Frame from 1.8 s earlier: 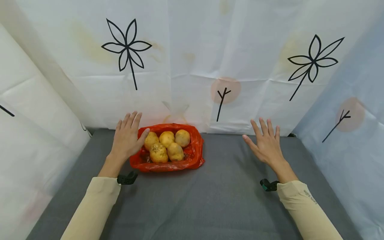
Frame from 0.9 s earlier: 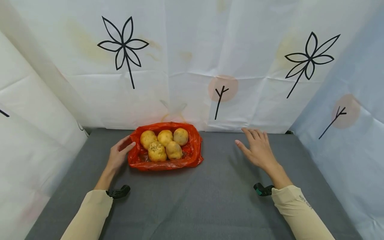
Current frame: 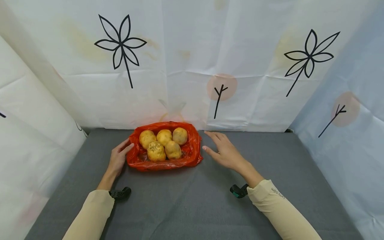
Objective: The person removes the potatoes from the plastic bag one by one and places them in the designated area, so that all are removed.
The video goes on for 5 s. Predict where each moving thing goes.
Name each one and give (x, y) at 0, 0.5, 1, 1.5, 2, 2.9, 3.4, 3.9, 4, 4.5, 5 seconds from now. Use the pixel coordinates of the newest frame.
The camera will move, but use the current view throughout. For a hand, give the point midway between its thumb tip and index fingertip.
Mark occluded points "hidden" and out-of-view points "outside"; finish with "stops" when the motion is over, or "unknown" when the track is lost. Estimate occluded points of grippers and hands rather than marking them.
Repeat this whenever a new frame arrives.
oval yellow potato: (173, 150) (173, 150) (172, 150) (173, 147) (182, 139) (212, 134) (211, 140) stops
right hand: (203, 140) (177, 147) (167, 150) (168, 146) (179, 137) (209, 131) (210, 136) (211, 137) (211, 137) (212, 136) (215, 135)

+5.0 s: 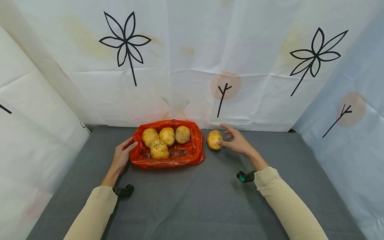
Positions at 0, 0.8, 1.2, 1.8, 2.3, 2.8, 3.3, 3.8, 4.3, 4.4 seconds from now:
dark-speckled yellow potato: (159, 149) (159, 149) (159, 149) (159, 149) (159, 150) (159, 151) (163, 147) (173, 141) (194, 136) (199, 136)
right hand: (218, 134) (200, 138) (179, 142) (159, 146) (154, 150) (154, 151) (157, 146) (169, 140) (192, 135) (196, 134)

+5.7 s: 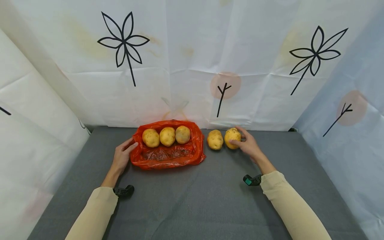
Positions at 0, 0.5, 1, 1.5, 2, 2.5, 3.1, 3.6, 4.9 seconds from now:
right hand: (233, 133) (230, 135) (231, 135) (233, 134) (235, 133) (231, 129) (214, 127) (198, 126) (181, 128)

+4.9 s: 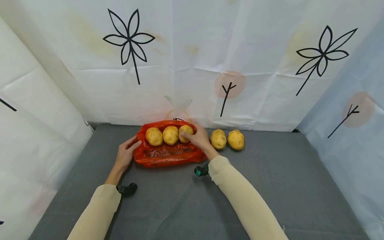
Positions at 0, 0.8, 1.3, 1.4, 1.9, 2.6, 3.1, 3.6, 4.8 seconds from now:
brownish yellow potato: (186, 134) (187, 133) (195, 133) (200, 133) (226, 135) (255, 135) (256, 139) (254, 140) (252, 139)
right hand: (185, 127) (183, 132) (194, 132) (198, 132) (226, 134) (256, 131) stops

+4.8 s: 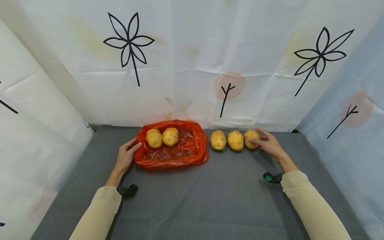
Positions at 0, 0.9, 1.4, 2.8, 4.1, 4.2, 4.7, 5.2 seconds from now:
right hand: (253, 133) (253, 131) (241, 130) (186, 128) (168, 130) (168, 131) (168, 134) (171, 136)

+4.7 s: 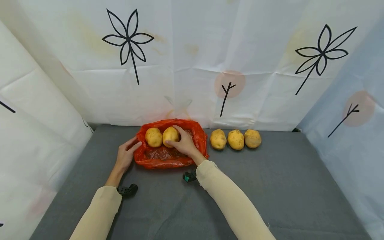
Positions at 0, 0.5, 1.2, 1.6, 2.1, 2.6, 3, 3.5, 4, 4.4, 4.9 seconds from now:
smooth yellow potato: (170, 137) (174, 138) (190, 138) (205, 141) (221, 141) (238, 139) (254, 140) (262, 139) (273, 139) (272, 139) (269, 139)
right hand: (168, 133) (171, 135) (189, 136) (204, 140) (222, 140) (239, 137) (256, 138) (264, 137) (275, 134) (271, 134) (268, 134)

